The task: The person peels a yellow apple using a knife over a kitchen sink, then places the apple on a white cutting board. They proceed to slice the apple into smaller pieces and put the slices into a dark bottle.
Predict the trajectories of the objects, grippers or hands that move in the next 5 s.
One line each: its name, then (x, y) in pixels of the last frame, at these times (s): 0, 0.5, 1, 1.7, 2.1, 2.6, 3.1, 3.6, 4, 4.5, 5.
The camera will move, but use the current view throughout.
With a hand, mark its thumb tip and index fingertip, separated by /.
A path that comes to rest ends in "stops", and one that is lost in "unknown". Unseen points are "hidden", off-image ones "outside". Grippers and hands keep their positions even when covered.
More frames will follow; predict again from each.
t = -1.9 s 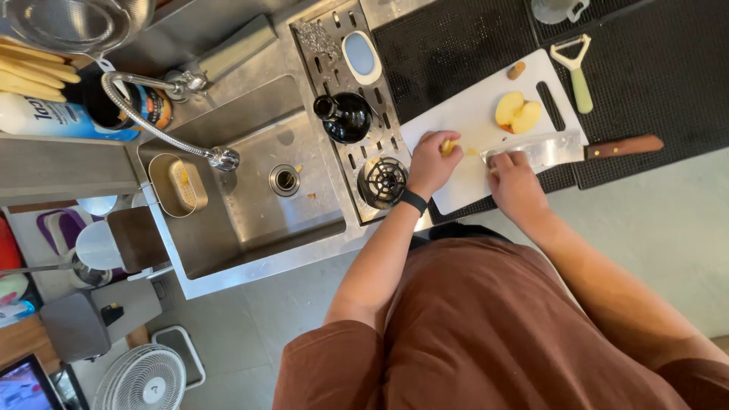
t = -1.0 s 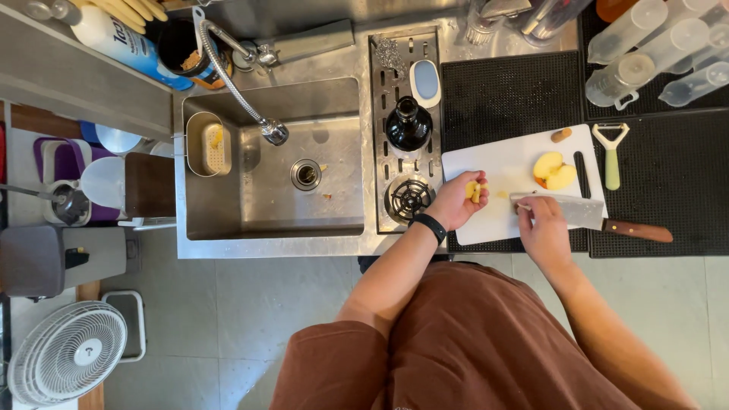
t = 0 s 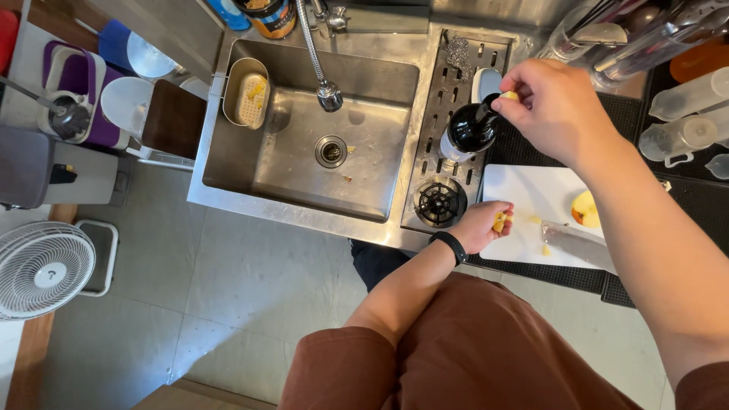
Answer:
handful of small apple pieces: (499, 222) (499, 225) (499, 225) (468, 212) (424, 210) (399, 201) (414, 155) (420, 168) (414, 169) (408, 152) (406, 149)
small apple piece: (509, 97) (494, 101) (493, 100) (493, 100) (493, 100) (493, 100) hidden hidden hidden hidden hidden
small apple piece: (546, 249) (546, 249) hidden hidden hidden (512, 97) hidden hidden hidden hidden hidden
left hand: (510, 204)/(512, 207) (511, 211)/(514, 210) (513, 218)/(510, 211) (482, 205)/(481, 200) (438, 206)/(439, 199) (416, 199)/(416, 193) (422, 141)/(427, 139) (422, 165)/(439, 154) (416, 168)/(430, 159) (414, 137)/(429, 140) (409, 134)/(431, 133)
right hand: (500, 106)/(506, 95) (482, 114)/(496, 96) (549, 236)/(553, 229) (537, 243)/(536, 236) (522, 228)/(521, 219) (520, 101)/(520, 88) (489, 112)/(489, 87) (532, 214)/(534, 207) (529, 225)/(537, 228) (497, 100)/(496, 94) (429, 131)/(431, 114)

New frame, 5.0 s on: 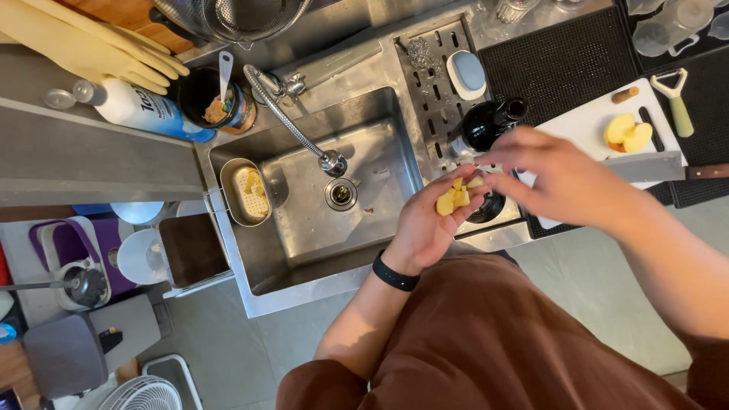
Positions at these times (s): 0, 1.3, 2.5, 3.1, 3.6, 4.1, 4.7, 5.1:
handful of small apple pieces: (456, 196) (463, 181) (465, 183) (458, 176) (457, 177) (459, 179) (476, 177) (482, 171)
left hand: (452, 181)/(470, 169) (464, 164)/(474, 152) (467, 164)/(472, 154) (455, 157)/(468, 149) (456, 157)/(473, 148) (459, 153)/(480, 147) (473, 152)/(498, 142) (477, 144)/(497, 134)
right hand: (487, 184)/(474, 162) (487, 174)/(478, 159) (515, 109)/(516, 104) (505, 123)/(509, 105) (504, 136)/(492, 132) (522, 113)/(519, 99) (530, 103)/(531, 103) (519, 136)/(514, 119)

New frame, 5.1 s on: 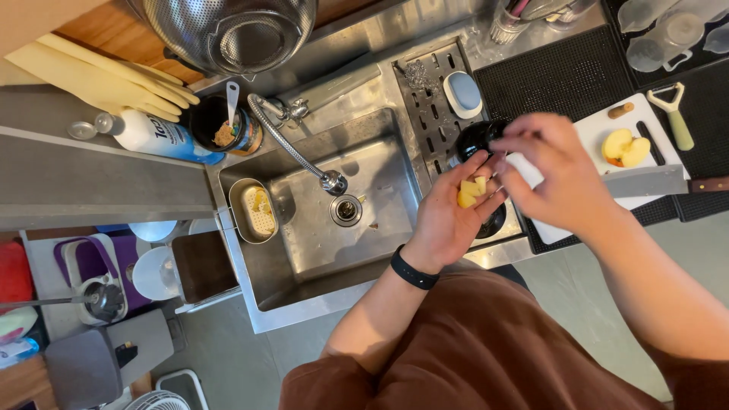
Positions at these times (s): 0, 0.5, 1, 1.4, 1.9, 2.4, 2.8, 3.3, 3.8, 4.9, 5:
handful of small apple pieces: (470, 191) (476, 191) (466, 191) (473, 179) (477, 174) (483, 169) (487, 161) (483, 154) (498, 132) hidden hidden
left hand: (464, 166)/(484, 155) (466, 174)/(486, 158) (462, 189)/(472, 161) (467, 175)/(475, 163) (474, 175)/(471, 160) (476, 171)/(474, 157) (483, 164)/(476, 155) (493, 158)/(489, 143) (508, 131)/(502, 118) (534, 143)/(515, 128) (544, 144)/(534, 119)
right hand: (500, 160)/(494, 144) (509, 161)/(504, 147) (498, 132)/(500, 125) (504, 133)/(506, 128) (486, 181)/(477, 168) (507, 127)/(509, 128) (492, 170)/(487, 153) (521, 128)/(502, 112) (526, 111)/(512, 100) (594, 187)/(587, 169) (621, 204)/(616, 187)

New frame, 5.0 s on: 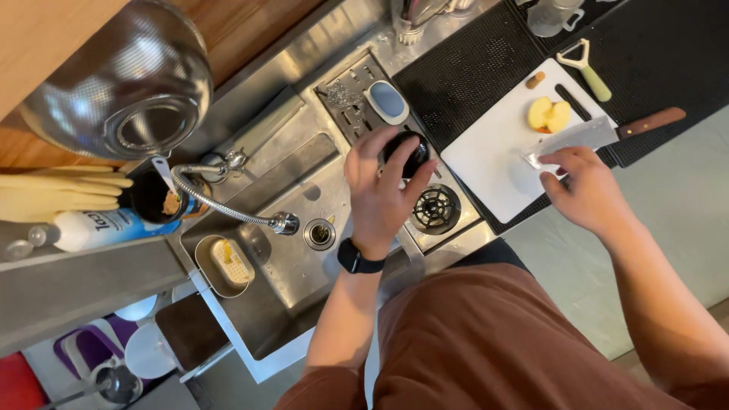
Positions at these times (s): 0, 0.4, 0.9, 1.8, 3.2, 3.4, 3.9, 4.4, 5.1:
cleaver with wooden handle: (605, 133) (606, 133) (615, 137) (555, 159) (547, 159) (546, 160) (527, 156) (533, 159) (548, 198)
yellow apple half: (549, 115) (549, 115) (556, 112) (525, 150) stops
yellow apple wedge: hidden hidden hidden hidden (517, 166) (516, 166) (513, 166) (515, 171) (437, 221)
left hand: (433, 161)/(415, 141) (538, 158)/(537, 123) (552, 131)/(546, 105) (539, 164)/(503, 151) (530, 176)/(495, 162) (529, 175)/(496, 161) (526, 175)/(491, 162) (531, 179)/(497, 162) (492, 228)/(470, 202)
right hand: (548, 177)/(540, 161) (636, 160)/(618, 136) (644, 148)/(637, 134) (584, 173)/(579, 164) (570, 170)/(567, 165) (569, 170)/(570, 168) (550, 168)/(551, 161) (552, 168)/(555, 164) (582, 202)/(532, 184)

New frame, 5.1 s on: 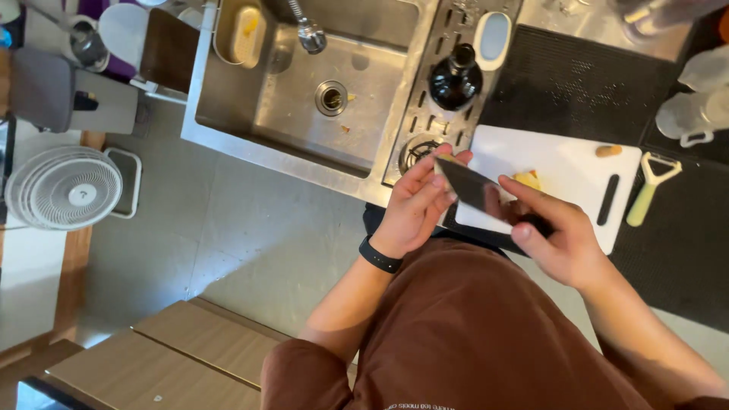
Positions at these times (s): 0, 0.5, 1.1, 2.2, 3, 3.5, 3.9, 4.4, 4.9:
cleaver with wooden handle: (501, 203) (310, 137) (199, 85) (185, 86) (203, 84) (179, 69) (182, 68) (183, 79) (177, 103)
yellow apple wedge: (413, 147) (310, 99) (184, 42) (153, 35) (177, 17) (168, 26) (145, 21) outside (159, 33)
left hand: (441, 180)/(450, 149) (288, 102)/(319, 82) (172, 56)/(202, 18) (140, 39)/(178, 12) (172, 36)/outside (168, 51)/(171, 19) (145, 44)/(137, 11) (102, 37)/(119, 3) (169, 65)/(170, 10)
right hand: (519, 227)/(505, 184) (310, 160)/(318, 90) (208, 116)/(200, 43) (194, 113)/(194, 41) (207, 113)/(218, 25) (187, 102)/(192, 26) (184, 98)/(191, 28) (188, 112)/(193, 41) (184, 130)/(193, 42)

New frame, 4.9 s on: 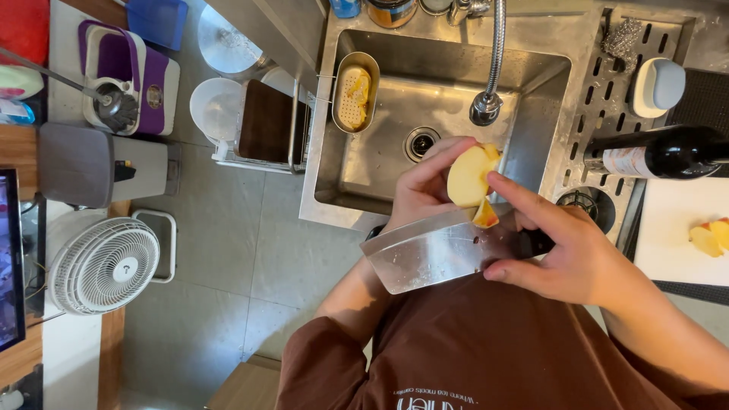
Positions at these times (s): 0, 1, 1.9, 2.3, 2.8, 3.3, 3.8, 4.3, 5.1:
cleaver with wooden handle: (474, 244) (455, 222) (429, 151) (563, 251) (691, 269) (724, 259) (702, 277) (643, 256) (660, 260)
yellow apple wedge: (473, 175) (456, 175) (347, 168) (481, 206) (666, 243) (684, 240) stops
left hand: (483, 209)/(473, 144) (461, 199)/(452, 155) (352, 177)/(342, 152) (484, 212)/(477, 196) (668, 248)/(669, 235) (684, 245)/(671, 226) outside/(686, 280) (457, 220)/(445, 199) (693, 278)/(688, 264)
right hand: (488, 274)/(492, 175) (474, 251)/(484, 174) (404, 162)/(414, 146) (573, 268)/(581, 271) (697, 289)/(698, 288) (727, 283)/outside (726, 302)/(722, 291) (663, 269)/(671, 253) (670, 276)/(691, 256)

